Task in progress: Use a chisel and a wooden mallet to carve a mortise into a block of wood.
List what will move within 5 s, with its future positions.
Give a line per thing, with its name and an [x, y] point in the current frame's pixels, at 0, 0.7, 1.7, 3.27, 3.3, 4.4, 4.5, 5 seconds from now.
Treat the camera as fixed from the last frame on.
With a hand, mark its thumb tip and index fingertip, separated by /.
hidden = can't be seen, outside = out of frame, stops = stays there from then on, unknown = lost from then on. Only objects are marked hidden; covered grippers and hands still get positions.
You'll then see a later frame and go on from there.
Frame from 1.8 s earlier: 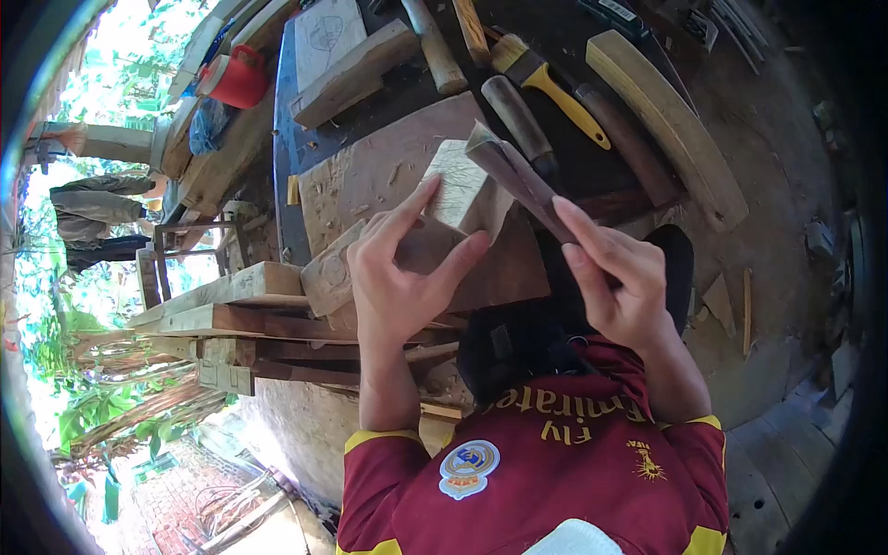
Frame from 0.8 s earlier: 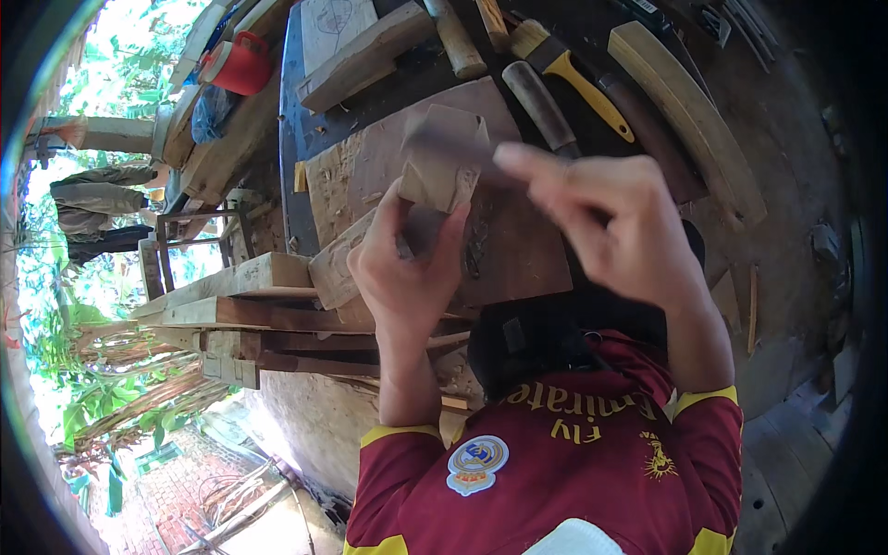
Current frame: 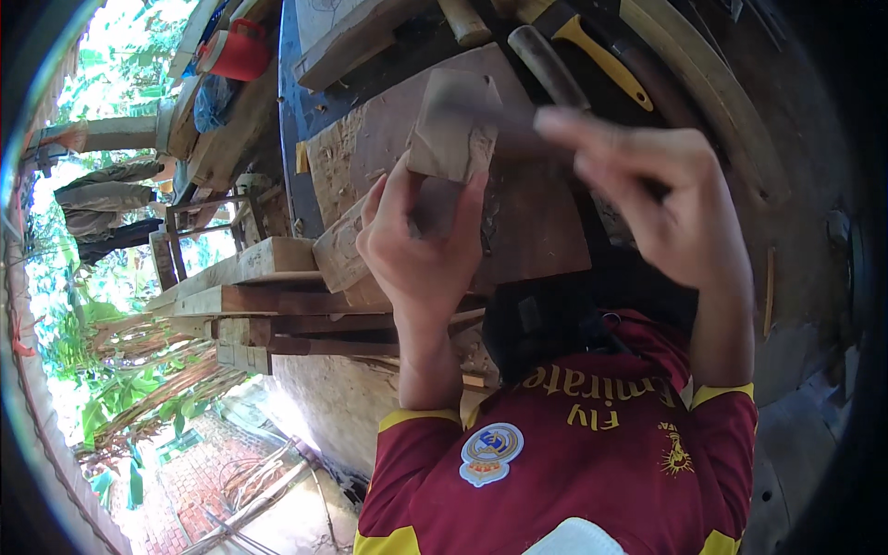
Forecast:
pale wooden block with mortise: [454, 128] [487, 164] [551, 206] [444, 220] stops
rolled sandpaper: [502, 119] [663, 28] [610, 23] stops
wooden-handled chisel: [558, 78] [558, 78] [558, 78] [558, 78] [558, 78] [558, 78] [558, 78] [565, 114]
reddish-brown wooden stick: [659, 76] [659, 76] [659, 76] hidden hidden [704, 162] [699, 161] [666, 113]
left hand: [472, 181]/[429, 159] [472, 198]/[429, 169] [486, 253]/[462, 209] [369, 274]/[311, 264] [370, 273]/[304, 270] [510, 216]/[475, 177] [483, 161]/[447, 126] [549, 42]/[484, 43]
right hand: [584, 172]/[552, 130] [628, 91]/[629, 24] [556, 266]/[581, 161] [587, 191]/[585, 111] [622, 159]/[628, 96] [726, 218]/[731, 178] [717, 206]/[727, 168] [665, 202]/[729, 149]

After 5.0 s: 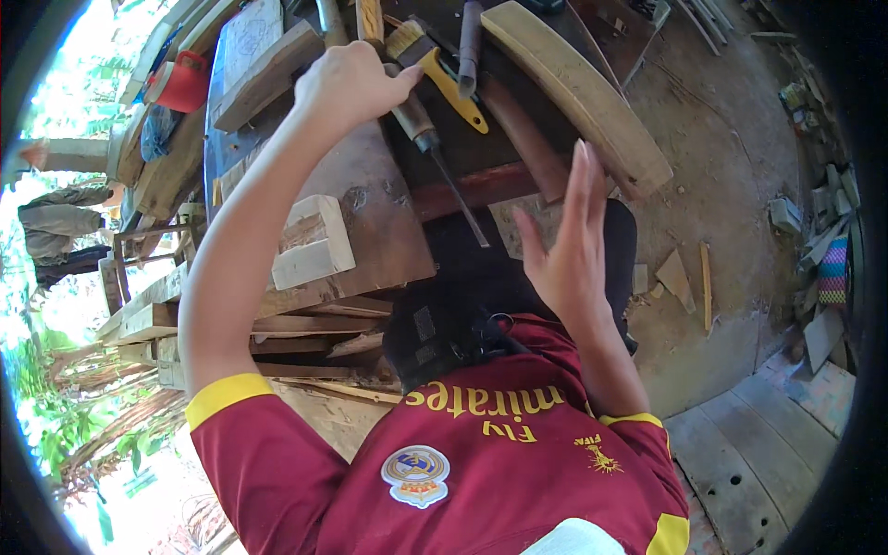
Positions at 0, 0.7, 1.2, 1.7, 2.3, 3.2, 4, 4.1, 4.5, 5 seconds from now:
wooden-handled chisel: [425, 139] [665, 127] [630, 230] [482, 171] [480, 172] [516, 227] [485, 228] [480, 226] [474, 209] [482, 198]
left hand: [414, 74]/[361, 82] [560, 227]/[599, 164] [278, 201]/[272, 168] [294, 247]/[289, 208] [296, 250]/[288, 210] [352, 272]/[285, 209] [338, 268]/[280, 208] [340, 268]/[280, 208] [348, 272]/[284, 206] [352, 266]/[286, 207]
right hand: [526, 207]/[584, 144] [570, 278]/[591, 205] [773, 225]/[678, 178] [603, 104]/[418, 82] [556, 107]/[386, 86] [530, 217]/[523, 171] [521, 226]/[515, 178] [517, 221]/[510, 174] [495, 192]/[493, 146] [473, 193]/[479, 126]

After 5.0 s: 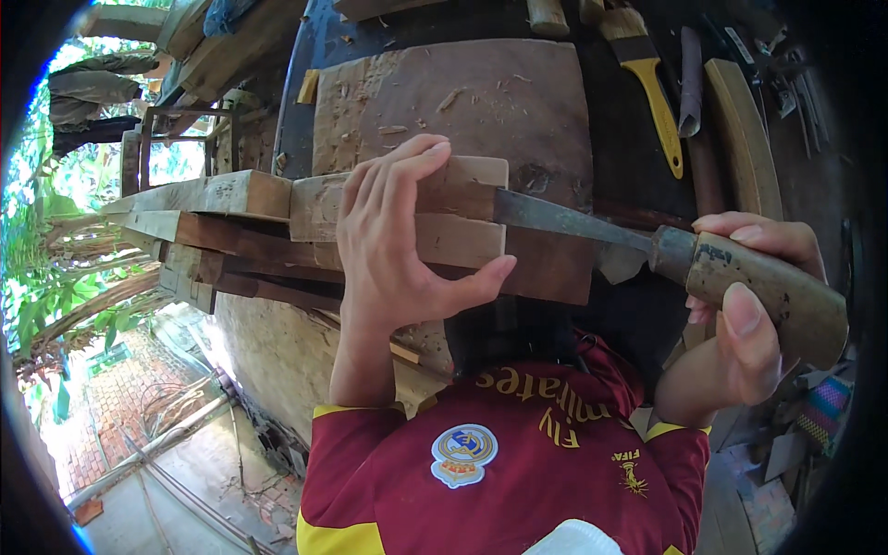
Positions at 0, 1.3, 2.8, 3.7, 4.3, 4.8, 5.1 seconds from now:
pale wooden block with mortise: [455, 211] [450, 180] stops
wooden-handled chisel: [672, 253] [685, 189] [706, 117] [734, 174] [743, 218] [747, 209] [715, 154]
curved wooden mallet beam: [744, 144] [744, 144] [753, 171] hidden hidden [845, 258] [685, 302]
left hand: [494, 250]/[449, 149] [529, 273]/[490, 204] [710, 137]/[687, 121] [734, 200]/[723, 166] [732, 247]/[723, 214] [738, 237]/[728, 196] [722, 166]/[693, 142]
right hand: [739, 301]/[742, 218] [735, 186]/[734, 143] [747, 224]/[779, 189] unknown

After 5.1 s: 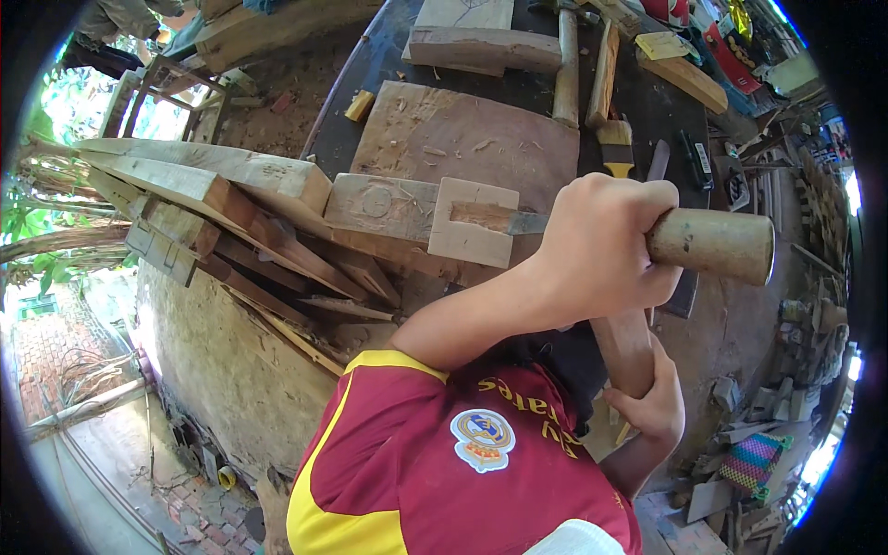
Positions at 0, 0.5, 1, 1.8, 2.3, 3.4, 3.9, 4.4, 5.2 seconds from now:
wooden-handled chisel: [658, 237] [671, 302] [669, 264] [667, 255] [663, 242] [670, 243] [665, 245] [659, 249] [654, 244]
curved wooden mallet beam: [620, 340] [574, 298] [583, 335] [582, 337] [581, 336] [798, 305] [766, 293] [748, 292] [756, 322]
left hand: [660, 245]/[646, 230] [660, 313]/[666, 279] [658, 281]/[655, 257] [662, 265]/[660, 246] [666, 253]/[657, 235] [664, 257]/[658, 234] [659, 257]/[654, 237] [651, 258]/[649, 241] [646, 252]/[638, 237]
right hand: [609, 395]/[631, 327] [580, 388]/[593, 325] [579, 381]/[594, 313] [578, 379]/[595, 305] [576, 378]/[593, 305] [750, 343]/[797, 341] [713, 342]/[761, 337] [701, 347]/[748, 336] [691, 336]/[735, 329]

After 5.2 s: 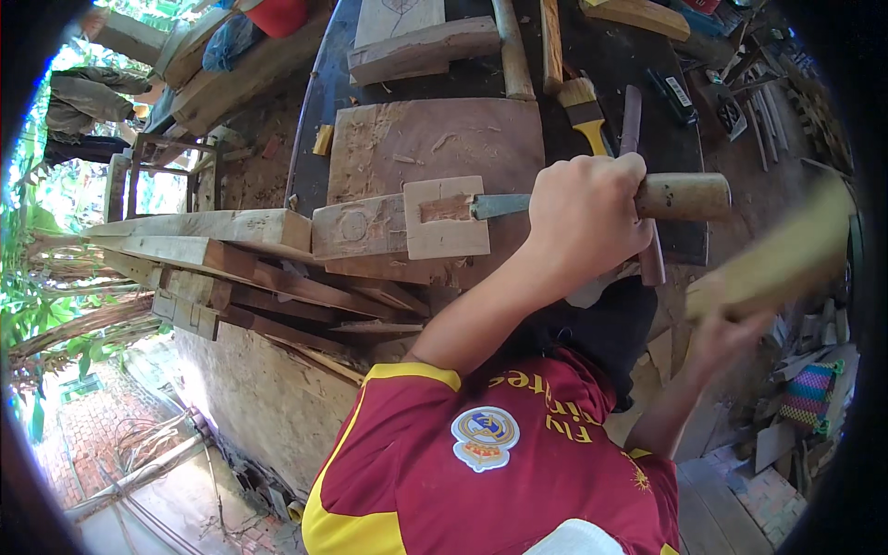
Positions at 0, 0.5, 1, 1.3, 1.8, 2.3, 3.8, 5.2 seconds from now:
wooden-handled chisel: [641, 197] [640, 200] [631, 187] [625, 191] [619, 189] [619, 185] [619, 191] [605, 177]
curved wooden mallet beam: [777, 257] [753, 241] [713, 236] [778, 294] [770, 293] [759, 273] [761, 294] [740, 247]
left hand: [636, 208]/[622, 194] [629, 209]/[619, 195] [623, 200]/[613, 186] [622, 199]/[611, 186] [619, 196]/[610, 184] [615, 192]/[607, 181] [615, 196]/[606, 184] [602, 188]/[597, 172]
right hand: [712, 286]/[758, 268] [695, 301]/[737, 281] [680, 301]/[729, 273] [720, 303]/[749, 295] [712, 302]/[749, 289] [691, 298]/[734, 278] [696, 314]/[731, 300] [681, 296]/[719, 270]

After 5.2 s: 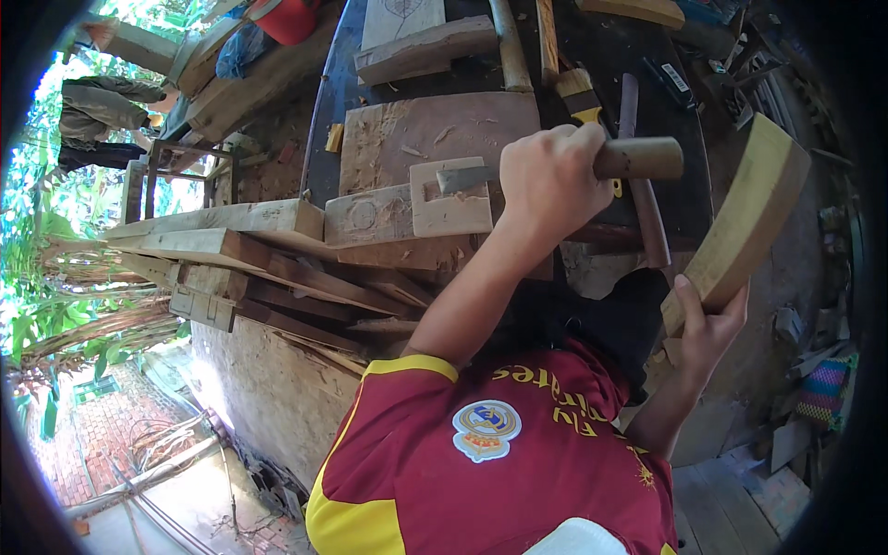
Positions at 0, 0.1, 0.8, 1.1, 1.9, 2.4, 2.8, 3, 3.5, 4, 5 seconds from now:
pale wooden block with mortise: [450, 197] [450, 197] [450, 197] [450, 197] [450, 197] [450, 197] [450, 197] [450, 197] [450, 197] [450, 197] [411, 170]
wooden-handled chisel: [599, 160] [616, 176] [623, 202] [617, 193] [610, 190] [605, 195] [616, 168] [605, 166] [595, 165] [563, 157] [473, 199]
curved wooden mallet beam: [742, 225] [750, 232] [757, 239] [770, 248] [744, 258] [749, 262] [759, 263] [762, 256] [731, 222] [696, 211] [700, 236]
left hand: [597, 171]/[590, 155] [612, 183]/[607, 166] [624, 220]/[624, 197] [624, 209]/[629, 187] [605, 208]/[609, 186] [596, 209]/[598, 191] [611, 181]/[607, 166] [606, 179]/[606, 159] [593, 184]/[594, 157] [564, 174]/[560, 156] [489, 215]/[491, 173]
right hand: [686, 277]/[724, 250] [691, 280]/[731, 255] [699, 285]/[743, 264] [706, 285]/[747, 265] [700, 300]/[735, 285] [705, 299]/[739, 274] [712, 300]/[751, 275] [714, 296]/[751, 272] [695, 274]/[739, 255] [669, 281]/[708, 242] [653, 298]/[696, 266]

